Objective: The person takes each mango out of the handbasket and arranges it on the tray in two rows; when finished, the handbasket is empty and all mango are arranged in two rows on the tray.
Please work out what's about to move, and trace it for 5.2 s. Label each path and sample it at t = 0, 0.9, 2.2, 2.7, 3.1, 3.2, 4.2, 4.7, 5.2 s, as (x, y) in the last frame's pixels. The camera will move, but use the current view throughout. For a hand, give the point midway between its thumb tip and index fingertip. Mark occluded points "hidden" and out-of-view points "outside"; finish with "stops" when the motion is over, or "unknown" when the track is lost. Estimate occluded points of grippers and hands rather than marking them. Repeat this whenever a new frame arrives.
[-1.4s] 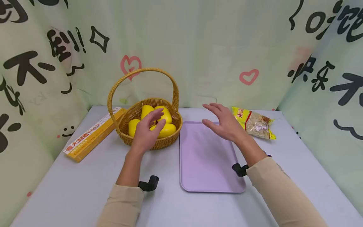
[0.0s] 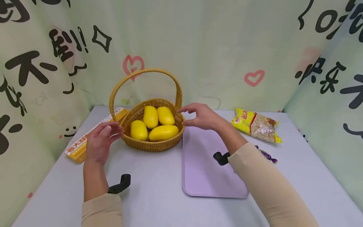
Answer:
yellow mango: (163, 133) (163, 133) (158, 130) (160, 123) (172, 119) (176, 120) (200, 129) (198, 134) (197, 136)
left hand: (121, 125) (128, 127) stops
right hand: (185, 118) (168, 127) (165, 129) (165, 122) (177, 118) (181, 119) (203, 124) (200, 130) (200, 131)

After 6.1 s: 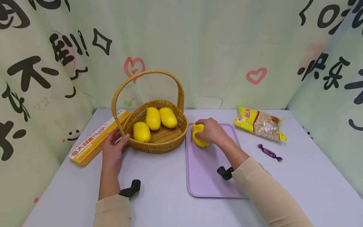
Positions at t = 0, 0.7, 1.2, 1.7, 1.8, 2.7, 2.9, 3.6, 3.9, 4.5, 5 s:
right hand: (200, 129) (192, 114) (181, 110) (174, 111) (173, 111) (169, 116) (169, 117) (168, 120) (168, 120) (168, 117) (171, 120)

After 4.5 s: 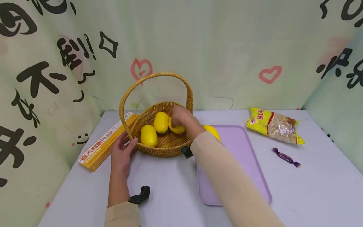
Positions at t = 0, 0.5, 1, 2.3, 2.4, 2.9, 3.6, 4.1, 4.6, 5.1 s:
yellow mango: (176, 125) (179, 129) (180, 129) (185, 122) (187, 123) (202, 126) (230, 130) (240, 139) (237, 141) (237, 141)
right hand: (176, 120) (180, 123) (180, 124) (185, 121) (187, 121) (201, 123) (226, 126) (237, 134) (235, 137) (234, 137)

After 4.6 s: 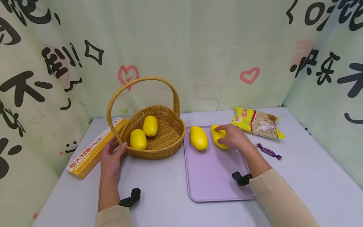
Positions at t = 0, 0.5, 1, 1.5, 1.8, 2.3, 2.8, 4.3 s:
right hand: (221, 135) (220, 135) (220, 133) (210, 124) (201, 122) (188, 123) (171, 120) (150, 120)

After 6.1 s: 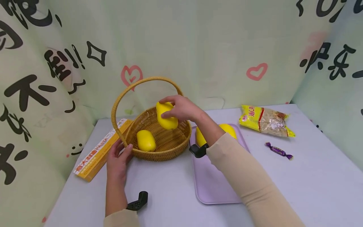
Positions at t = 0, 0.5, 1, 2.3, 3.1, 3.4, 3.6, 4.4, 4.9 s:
yellow mango: (167, 116) (175, 118) (186, 126) (213, 152) (214, 172) stops
right hand: (166, 110) (174, 111) (186, 118) (212, 143) (211, 162) (210, 162) (210, 162) (213, 153) (209, 140)

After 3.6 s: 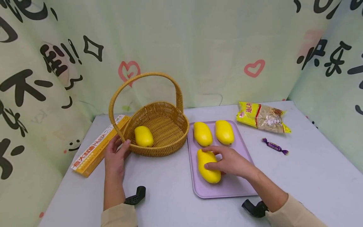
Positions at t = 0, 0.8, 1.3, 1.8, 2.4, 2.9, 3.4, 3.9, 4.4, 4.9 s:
right hand: (207, 157) (211, 149) (206, 136) (195, 127) (176, 123) (162, 124) (155, 121) (151, 126) (147, 130) (143, 134)

